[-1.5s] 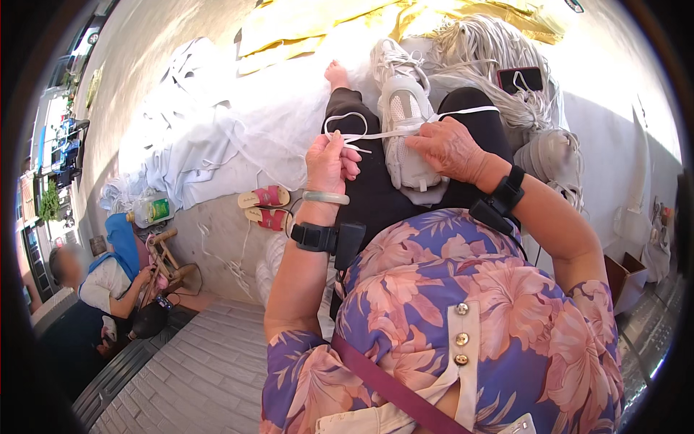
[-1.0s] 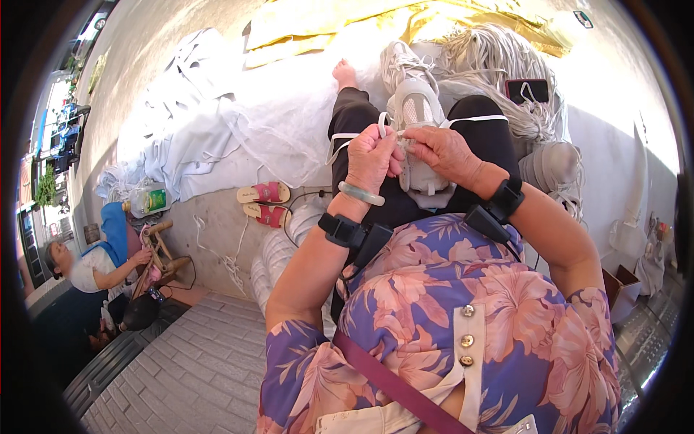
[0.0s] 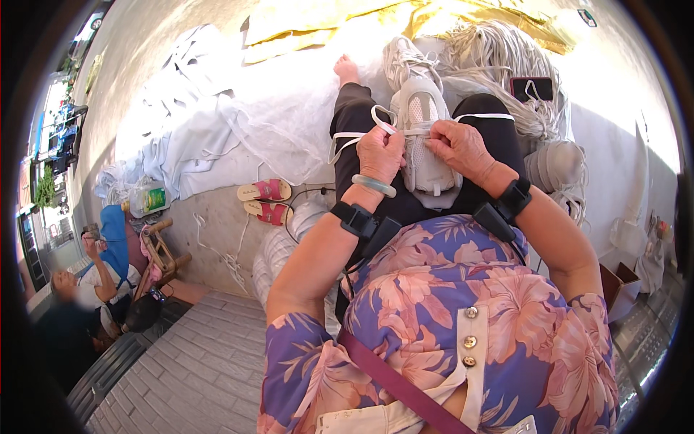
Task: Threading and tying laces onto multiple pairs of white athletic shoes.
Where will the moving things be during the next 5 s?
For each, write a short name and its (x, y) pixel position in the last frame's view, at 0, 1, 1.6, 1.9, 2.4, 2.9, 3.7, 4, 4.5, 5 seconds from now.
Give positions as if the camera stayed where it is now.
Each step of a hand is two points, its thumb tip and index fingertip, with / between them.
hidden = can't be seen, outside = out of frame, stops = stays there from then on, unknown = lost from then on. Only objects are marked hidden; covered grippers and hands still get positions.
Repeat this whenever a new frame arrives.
flat white shoelace: (414, 130) (425, 128) (419, 129) (414, 128) (420, 128) (418, 131) (417, 128) (428, 131) (435, 133) (455, 142)
left hand: (402, 133)/(401, 137) (414, 131)/(408, 136) (421, 163)/(411, 130) (406, 152)/(400, 145) (411, 145)/(404, 137) (410, 147)/(409, 137) (405, 139)/(403, 122) (402, 143)/(396, 123) (421, 129)/(419, 118) (419, 130)/(424, 125)
right hand: (432, 143)/(439, 142) (434, 145)/(443, 143) (424, 142)/(441, 140) (424, 143)/(433, 144) (423, 142)/(439, 143) (422, 146)/(435, 144) (427, 144)/(436, 148) (533, 228)/(544, 231) (545, 217)/(553, 220) (625, 223)/(615, 233)

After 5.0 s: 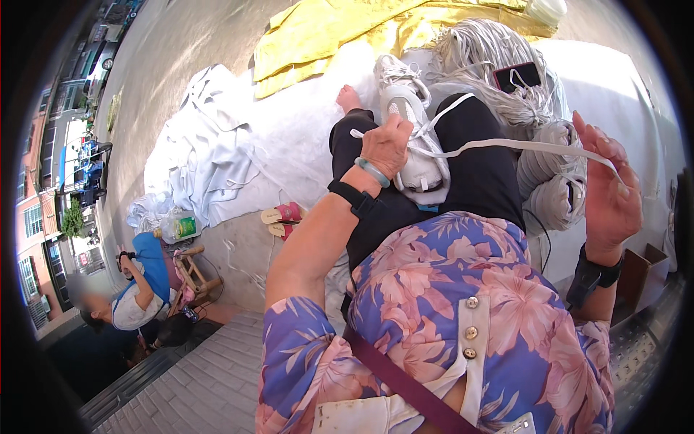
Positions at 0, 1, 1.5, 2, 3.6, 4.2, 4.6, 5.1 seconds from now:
flat white shoelace: (423, 139) (413, 137) (418, 133) (420, 133) (415, 136) (409, 140) (411, 140) (415, 134)
left hand: (403, 137)/(407, 132) (392, 124)/(392, 123) (403, 135)/(393, 132) (417, 143)/(384, 101) (391, 171)/(383, 174) (228, 273)/(233, 276) (169, 247)/(179, 254) (156, 269)/(162, 261)
right hand: (610, 177)/(604, 193) (647, 252)/(643, 265) (510, 164)/(516, 164) (425, 155)/(433, 131) (435, 147)/(432, 133) (429, 134)/(422, 130) (432, 134)/(430, 130) (434, 120)/(433, 116)

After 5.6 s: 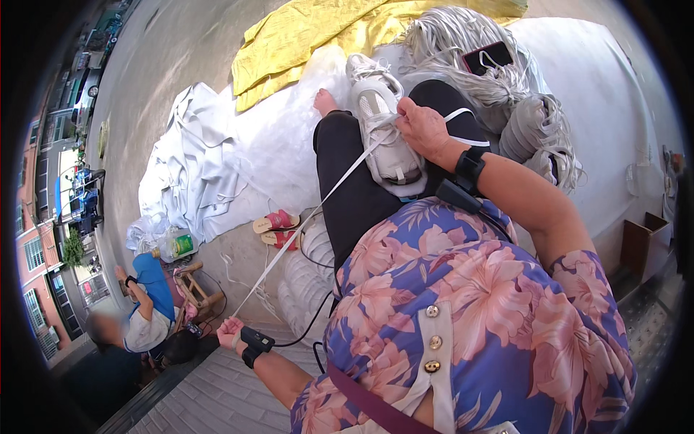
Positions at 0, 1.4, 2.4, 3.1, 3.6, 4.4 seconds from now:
left hand: (218, 327)/(222, 331) (223, 303)/(230, 304) (229, 275)/(240, 276) (237, 267)/(246, 269) (236, 268)/(245, 271) (240, 278)/(247, 283)
right hand: (401, 118)/(403, 113) (400, 125)/(403, 123) (398, 122)/(398, 120) (410, 133)/(407, 132) (408, 155)/(413, 152) (406, 130)/(410, 127)

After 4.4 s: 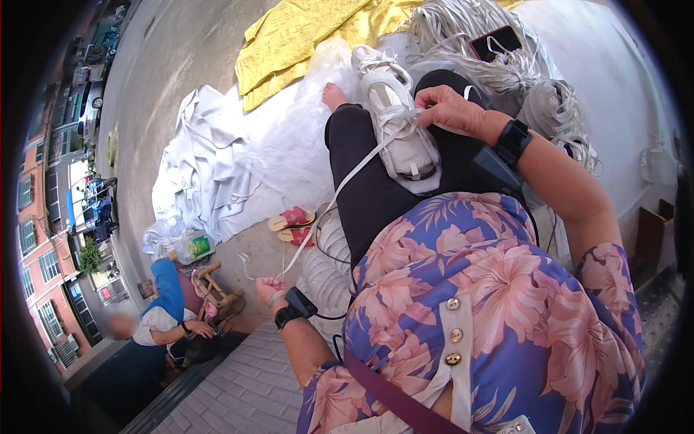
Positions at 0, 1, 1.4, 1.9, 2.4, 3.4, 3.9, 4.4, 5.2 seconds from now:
flat white shoelace: (396, 124) (395, 124) (389, 126) (383, 124) (384, 125) (384, 126) (383, 129) (385, 133) (386, 135)
left hand: (257, 277)/(264, 282) (216, 318)/(227, 326) (334, 163)/(333, 159) (376, 133)/(371, 125) (374, 135)/(370, 130) (370, 143)/(365, 141) (382, 159)/(366, 153) (377, 162)/(368, 156) (337, 184)/(324, 179)
right hand: (418, 122)/(422, 119) (413, 118)/(412, 111) (418, 121)/(417, 114) (404, 146)/(394, 123) (402, 156)/(392, 135) (414, 143)/(410, 127) (408, 141)/(404, 135) (409, 138)/(410, 135) (479, 117)/(479, 108)

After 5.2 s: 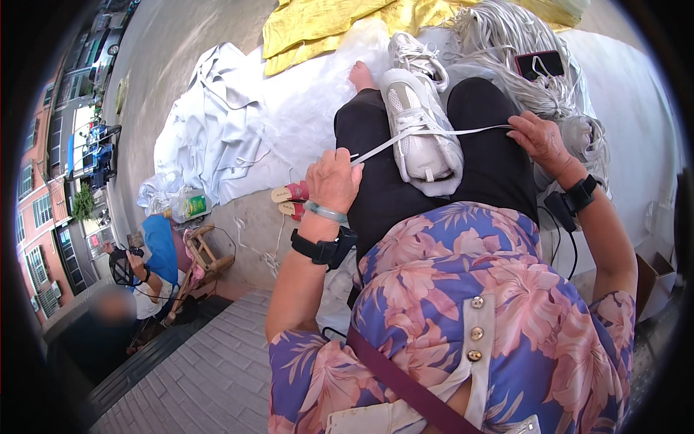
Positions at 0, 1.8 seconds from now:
left hand: (358, 167)/(346, 161) (194, 241)/(198, 246)
right hand: (513, 133)/(515, 124) (662, 120)/(661, 122)

